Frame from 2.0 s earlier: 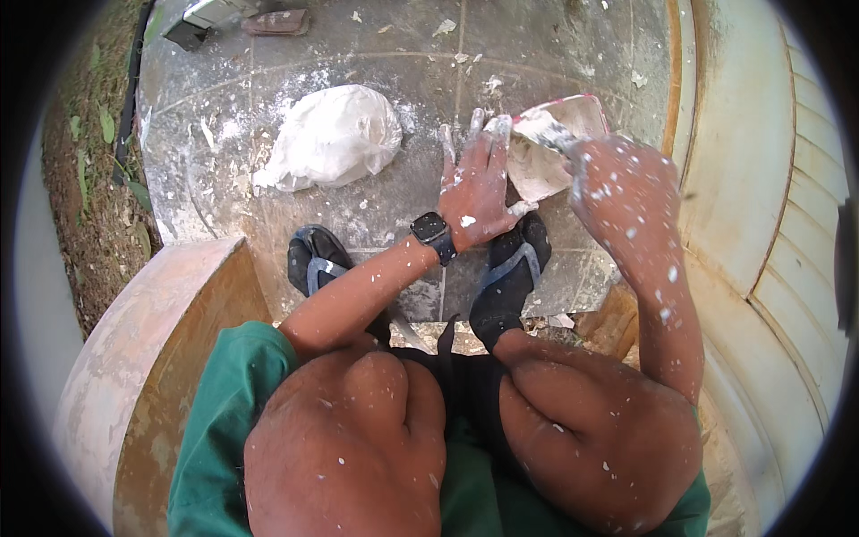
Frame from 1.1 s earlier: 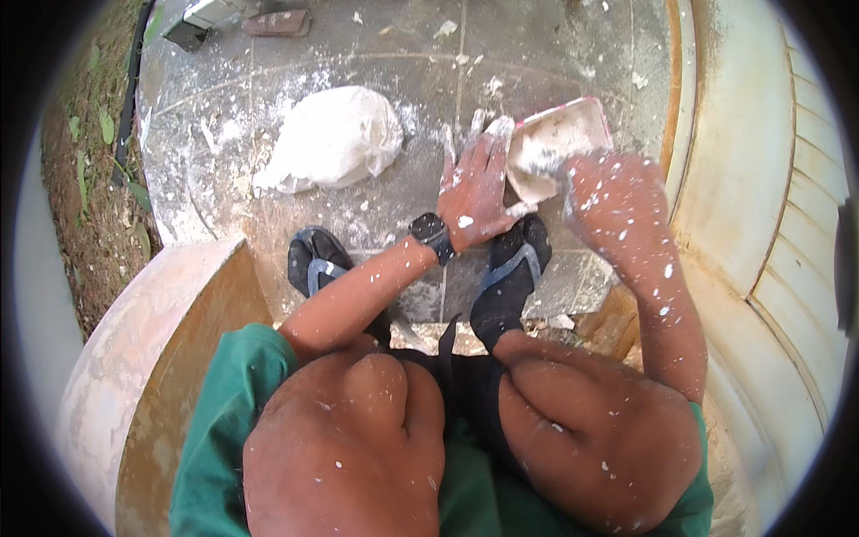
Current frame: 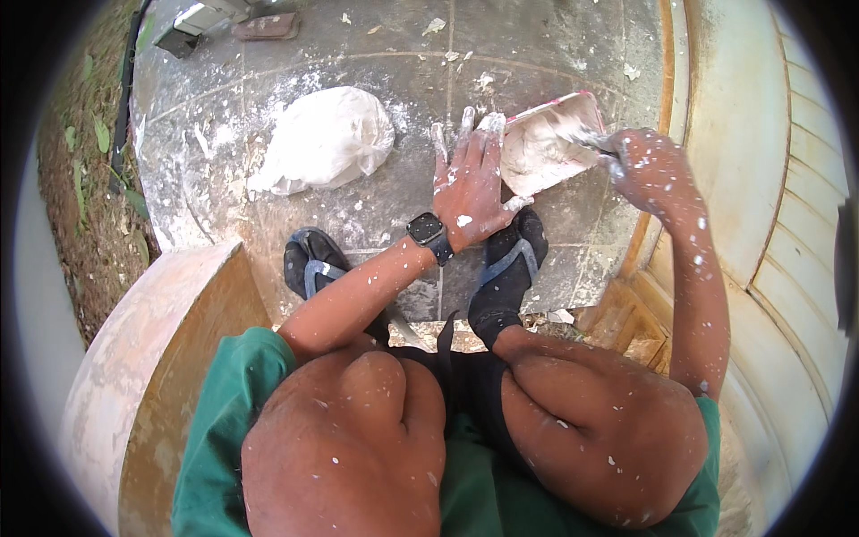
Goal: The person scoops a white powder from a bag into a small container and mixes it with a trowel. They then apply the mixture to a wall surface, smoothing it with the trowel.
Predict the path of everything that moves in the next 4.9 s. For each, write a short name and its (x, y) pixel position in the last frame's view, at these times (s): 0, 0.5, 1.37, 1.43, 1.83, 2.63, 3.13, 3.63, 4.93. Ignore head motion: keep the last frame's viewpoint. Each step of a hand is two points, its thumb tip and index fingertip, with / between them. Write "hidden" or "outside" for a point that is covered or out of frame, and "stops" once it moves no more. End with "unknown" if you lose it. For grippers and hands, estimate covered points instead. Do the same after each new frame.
small pink-rimmed plastic container: (550, 142) (553, 136) (556, 137) (556, 137) (557, 134) (557, 133) (558, 132) (556, 130) (553, 125)
small trowel with grey and orange handle: (595, 142) (596, 136) (599, 105) (598, 97) (605, 127) (585, 140) (572, 176) (603, 238) (598, 207)
left hand: (517, 202)/(491, 131) (519, 199)/(491, 133) (537, 205)/(492, 133) (536, 205)/(492, 132) (529, 199)/(498, 132) (528, 197)/(500, 130) (525, 200)/(496, 130) (525, 200)/(489, 134) (515, 194)/(487, 128)
right hand: (609, 159)/(610, 153) (597, 150)/(601, 140) (608, 108)/(615, 116) (607, 109)/(614, 116) (612, 123)/(616, 127) (594, 154)/(595, 147) (592, 198)/(592, 186) (607, 264)/(608, 253) (597, 227)/(590, 214)

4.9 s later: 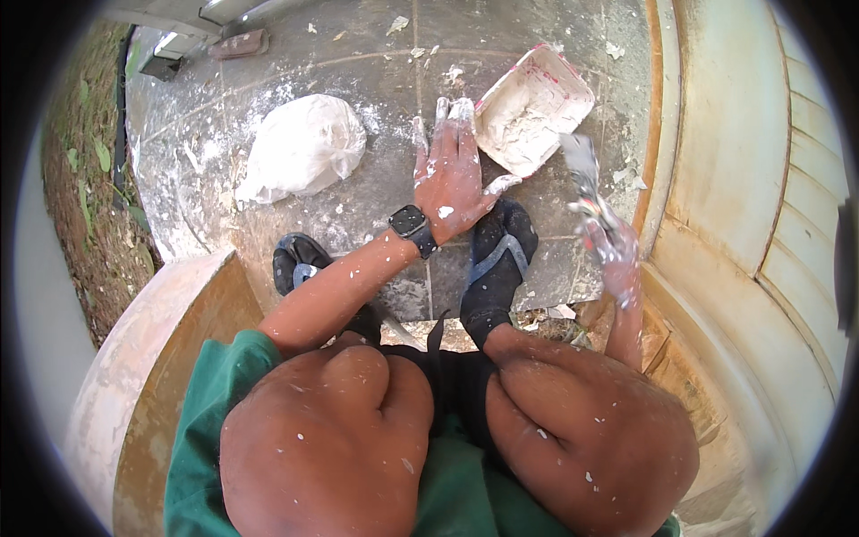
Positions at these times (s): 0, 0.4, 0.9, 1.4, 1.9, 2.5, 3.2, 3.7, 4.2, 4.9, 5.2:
small trowel with grey and orange handle: (589, 196) (569, 191) (606, 126) (572, 156) (570, 135) (539, 128) (544, 84) (568, 99) (553, 127) (534, 115) (538, 127)
left hand: (499, 187)/(464, 122) (493, 182)/(462, 116) (530, 187)/(472, 107) (520, 186)/(481, 110) (527, 186)/(483, 104) (488, 168)/(493, 71) (493, 167)/(488, 70) (497, 165)/(485, 68) (492, 164)/(486, 67) (495, 170)/(489, 75) (501, 167)/(493, 69)
right hand: (589, 217)/(583, 204) (583, 197)/(573, 204) (647, 164)/(641, 152) (608, 153)/(600, 153) (612, 164)/(604, 154) (540, 116)/(540, 102) (560, 46)/(554, 63) (590, 83)/(577, 68) (563, 96)/(575, 71) (562, 96)/(559, 124) (572, 104)/(561, 114)

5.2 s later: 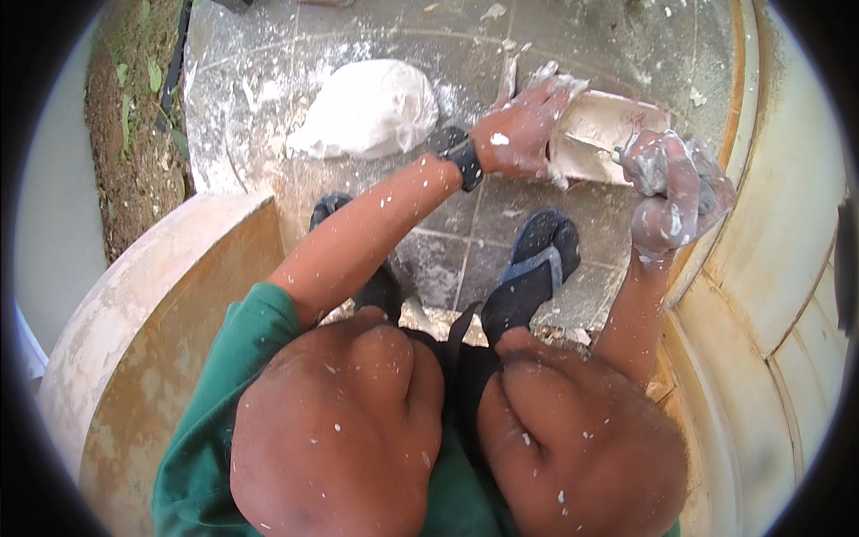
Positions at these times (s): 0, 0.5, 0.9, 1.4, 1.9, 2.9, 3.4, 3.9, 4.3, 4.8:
small pink-rimmed plastic container: (605, 138) (605, 139) (604, 139) (606, 141) (606, 139) (608, 140) (607, 136) (613, 127) stops
small trowel with grey and orange handle: (616, 156) (605, 138) (610, 128) (625, 125) (622, 131) (626, 118) (610, 131) (624, 156) (637, 145) (607, 137)
left hand: (563, 181)/(579, 82) (566, 187)/(582, 84) (566, 183)/(584, 83) (566, 187)/(581, 87) (565, 183)/(581, 86) (566, 189)/(580, 86) (568, 183)/(582, 83) (578, 183)/(572, 86) stops
right hand: (655, 144)/(641, 149) (631, 116)/(626, 135) (644, 115)/(633, 132) (646, 99)/(633, 91) (650, 111)/(637, 121) (652, 95)/(645, 117) (638, 99)/(633, 139) (672, 127)/(657, 132) (689, 119)/(673, 110) (663, 98)/(648, 101)

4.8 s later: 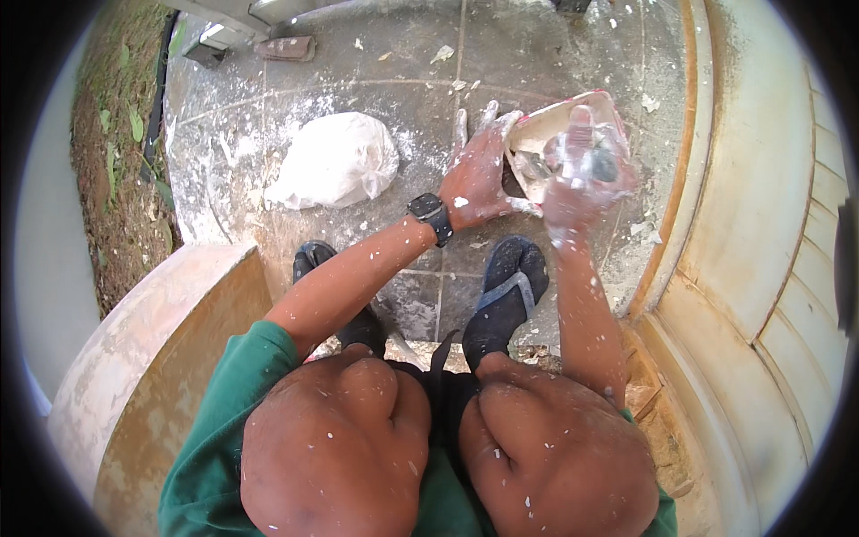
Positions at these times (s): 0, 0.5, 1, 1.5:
small pink-rimmed plastic container: (564, 145) (559, 145) (563, 140) (563, 169)
small trowel with grey and orange handle: (553, 164) (571, 153) (521, 222) (562, 271)
left hand: (539, 212)/(519, 113) (537, 215)/(515, 111) (508, 195)/(507, 124) (507, 200)/(553, 166)
right hand: (603, 117)/(590, 122) (590, 126)/(588, 124) (493, 260)/(505, 235) (554, 296)/(562, 281)

